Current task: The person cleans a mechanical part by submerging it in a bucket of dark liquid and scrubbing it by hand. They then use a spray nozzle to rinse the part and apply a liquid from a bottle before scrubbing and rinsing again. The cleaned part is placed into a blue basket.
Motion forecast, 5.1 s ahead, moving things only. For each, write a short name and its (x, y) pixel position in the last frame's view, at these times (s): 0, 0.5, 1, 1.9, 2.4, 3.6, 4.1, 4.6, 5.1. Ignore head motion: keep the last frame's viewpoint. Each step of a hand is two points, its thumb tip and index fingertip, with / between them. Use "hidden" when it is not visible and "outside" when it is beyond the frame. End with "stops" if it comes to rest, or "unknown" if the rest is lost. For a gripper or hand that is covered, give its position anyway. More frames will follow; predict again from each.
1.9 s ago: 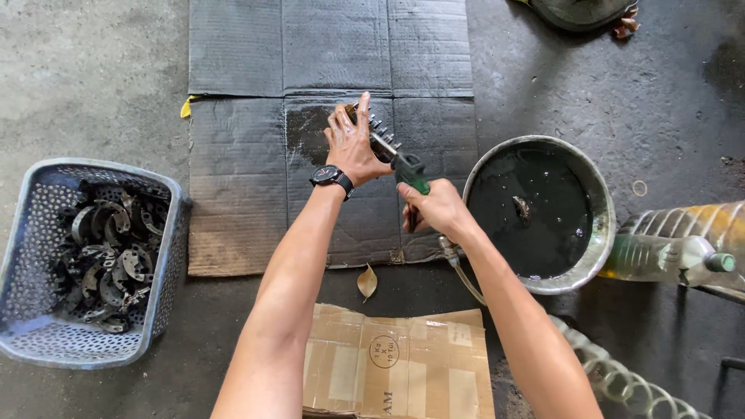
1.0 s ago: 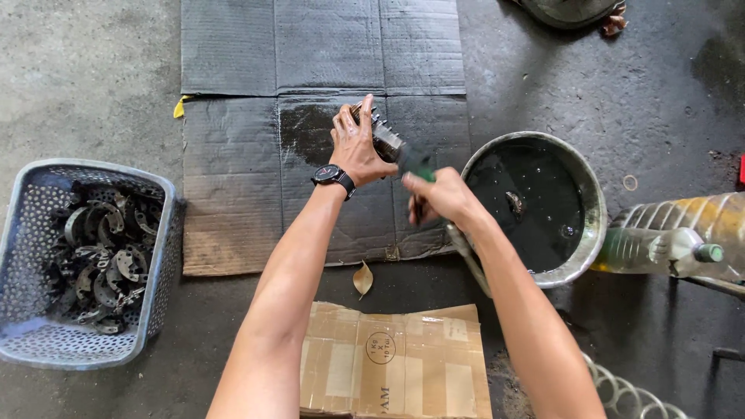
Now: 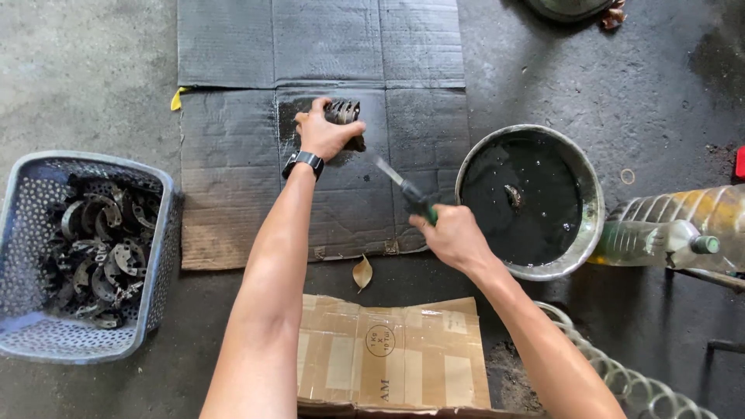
stack of curved metal clutch shoes: (342, 119) (346, 118) (372, 118) (351, 124) (343, 120) (340, 134) (347, 147) (350, 140) (341, 126)
green air blow gun with coiled hose: (419, 203) (419, 195) (405, 191) (417, 197) (420, 188) (428, 184) (418, 184) (419, 176) (422, 186)
left hand: (363, 129)/(325, 98) (366, 124)/(327, 99) (384, 109)/(358, 102) (362, 97)/(361, 115) (351, 86)/(351, 106) (354, 133)/(329, 109) (360, 142)/(353, 129) (360, 131)/(352, 116) (340, 103)/(342, 115)
right hand: (414, 214)/(427, 222) (411, 210)/(426, 215) (403, 207)/(413, 209) (410, 212)/(418, 211) (409, 201)/(415, 205) (420, 203)/(421, 203) (415, 196)/(426, 201) (409, 194)/(420, 201) (412, 207)/(420, 208)

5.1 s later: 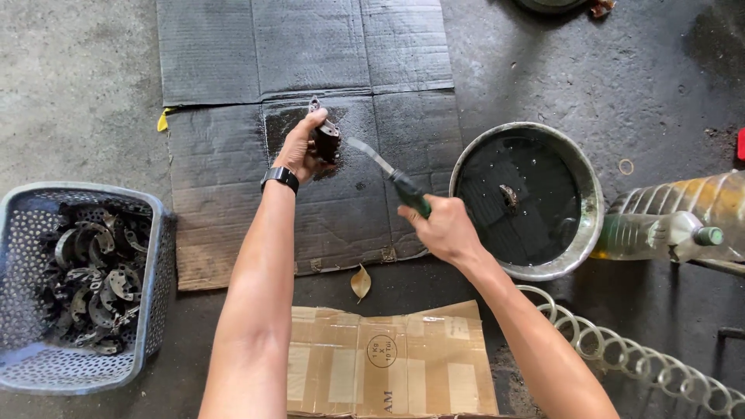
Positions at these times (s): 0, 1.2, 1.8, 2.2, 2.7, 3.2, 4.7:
stack of curved metal clutch shoes: (325, 136) (333, 145) (325, 137) (329, 128) (352, 136) (319, 136) (518, 198)
green air blow gun with coiled hose: (409, 192) (397, 172) (394, 203) (420, 189) (406, 150) (412, 294) (470, 296)
small plastic bottle with green cap: (652, 236) (652, 236) (652, 236) (652, 236) (652, 236) (652, 236) (686, 254)
left hand: (322, 114)/(326, 125) (327, 123)/(336, 146) (320, 111)/(329, 127) (347, 129)/(314, 107) (366, 171)/(343, 96) (333, 158)/(304, 101) (520, 230)/(519, 165)
right hand: (399, 215)/(409, 214) (389, 188)/(404, 199) (392, 217)/(399, 218) (408, 205)/(412, 217) (389, 169)/(404, 192) (419, 317)/(426, 298) (671, 257)/(673, 222)

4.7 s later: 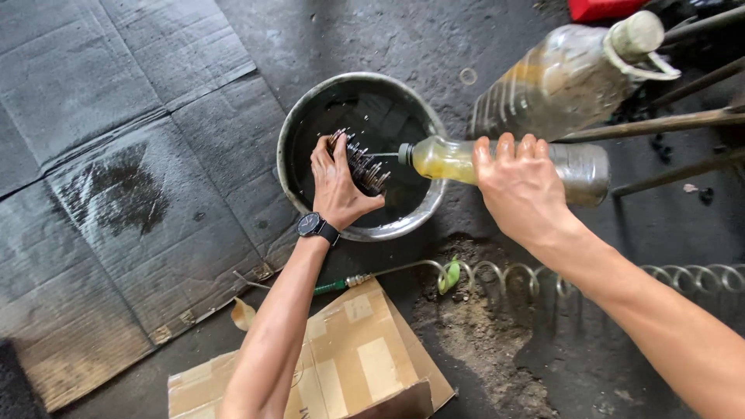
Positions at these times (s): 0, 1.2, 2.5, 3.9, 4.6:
stack of curved metal clutch shoes: (361, 165) (365, 175) (358, 170) (365, 171) (377, 175)
small plastic bottle with green cap: (512, 166) (557, 174) (544, 214) (556, 202) (539, 190)
left hand: (380, 194)/(343, 133) (385, 205)/(345, 136) (381, 195)/(332, 134) (388, 196)/(342, 143) (398, 203)/(357, 143)
right hand: (500, 176)/(489, 140) (534, 175)/(528, 147) (530, 205)/(527, 187) (536, 197)/(531, 177) (521, 189)/(517, 171)

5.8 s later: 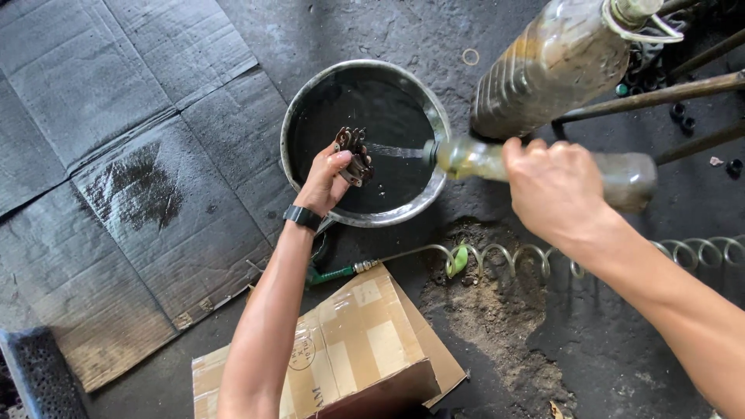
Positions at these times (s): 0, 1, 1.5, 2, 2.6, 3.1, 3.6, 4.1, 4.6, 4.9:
stack of curved metal clutch shoes: (354, 156) (354, 154) (350, 149) (368, 95) (381, 78) (365, 100) (363, 107) (371, 109) (378, 123) (384, 133)
green air blow gun with coiled hose: (319, 277) (319, 277) (319, 277) (319, 277) (319, 277) (291, 282) (264, 286) (222, 241) (245, 235) (236, 245)
small plastic bottle with green cap: (545, 170) (541, 193) (549, 193) (494, 159) (466, 154) stops
left hand: (348, 153)/(358, 140) (346, 120)/(359, 139) (366, 150)/(338, 128) (390, 122)/(366, 60) (403, 121)/(359, 23) (394, 148)/(356, 61) (383, 157)/(356, 71) (396, 147)/(354, 75) (400, 159)/(366, 89) (409, 167)/(374, 100)
right hand: (526, 172)/(517, 152) (518, 195)/(516, 183) (526, 189)/(521, 174) (483, 169)/(495, 147) (388, 268)/(387, 261) (306, 265)/(299, 261) (284, 289)/(278, 267) (260, 241)/(278, 244) (265, 245)/(289, 249) (258, 249)/(292, 250)

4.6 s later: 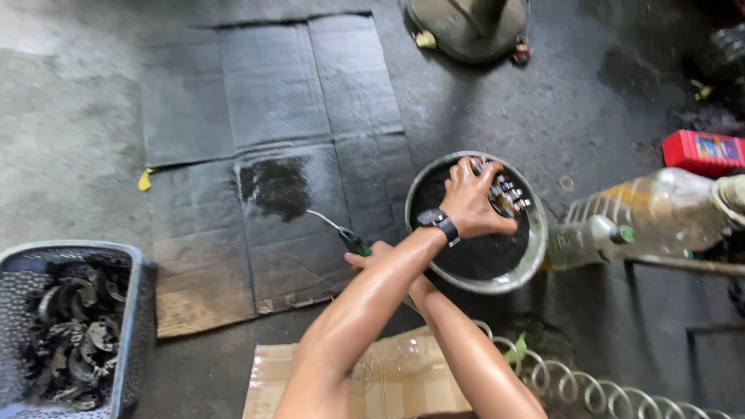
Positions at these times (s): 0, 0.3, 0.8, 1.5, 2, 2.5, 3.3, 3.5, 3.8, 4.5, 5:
stack of curved metal clutch shoes: (502, 192) (501, 201) (498, 202) (484, 177) (260, 161) (291, 161) (304, 170) (306, 169) (309, 169) (320, 167) (319, 164)
green air blow gun with coiled hose: (354, 242) (348, 246) (347, 245) (347, 240) (375, 199) (359, 206) (369, 196) (371, 192) (362, 196) (347, 186) (370, 189)
left hand: (511, 224)/(500, 165) (514, 234)/(500, 176) (508, 235)/(496, 177) (507, 192)/(472, 161) (284, 178)/(242, 143) (310, 182)/(278, 141) (321, 192)/(292, 151) (324, 193)/(295, 151) (333, 193)/(301, 150) (347, 189)/(302, 134) (337, 187)/(298, 133)
right hand: (347, 260)/(360, 272) (341, 261)/(364, 274) (339, 259)/(357, 268) (341, 253)/(361, 265) (364, 212)/(373, 233) (346, 219)/(371, 243) (353, 208)/(371, 239) (356, 205)/(373, 238) (354, 201)/(371, 234) (342, 184)/(355, 214) (358, 197)/(379, 230)

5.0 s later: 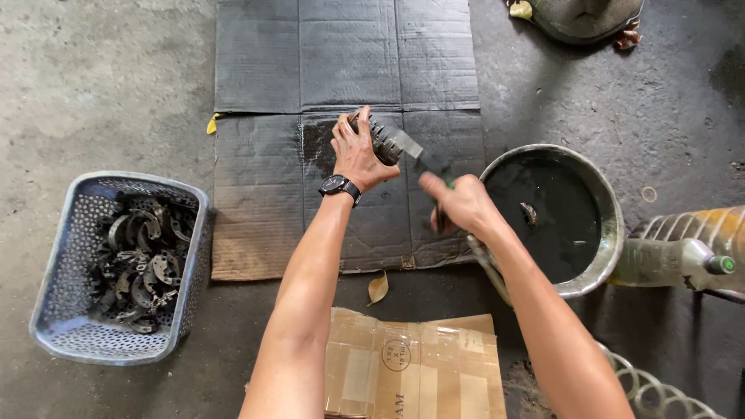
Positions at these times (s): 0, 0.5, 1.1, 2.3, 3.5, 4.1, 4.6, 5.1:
stack of curved metal clutch shoes: (381, 140) (378, 139) (371, 137) (376, 134) (358, 139) (357, 135) (358, 136) (354, 150)
green air blow gun with coiled hose: (433, 175) (446, 172) (454, 203) (411, 189) (439, 192) (427, 200) (432, 198) (437, 190)
left hand: (395, 166)/(365, 104) (393, 166)/(364, 106) (390, 142)/(357, 118) (385, 114)/(383, 132) (365, 104)/(369, 124) (360, 99)/(363, 122) (366, 111)/(367, 127) (365, 144)/(360, 131)
right hand: (422, 182)/(437, 219) (427, 190)/(442, 221) (435, 218)/(455, 231) (401, 202)/(424, 214) (421, 203)/(434, 210) (415, 213)/(435, 225) (420, 210)/(439, 225) (425, 201)/(444, 215)

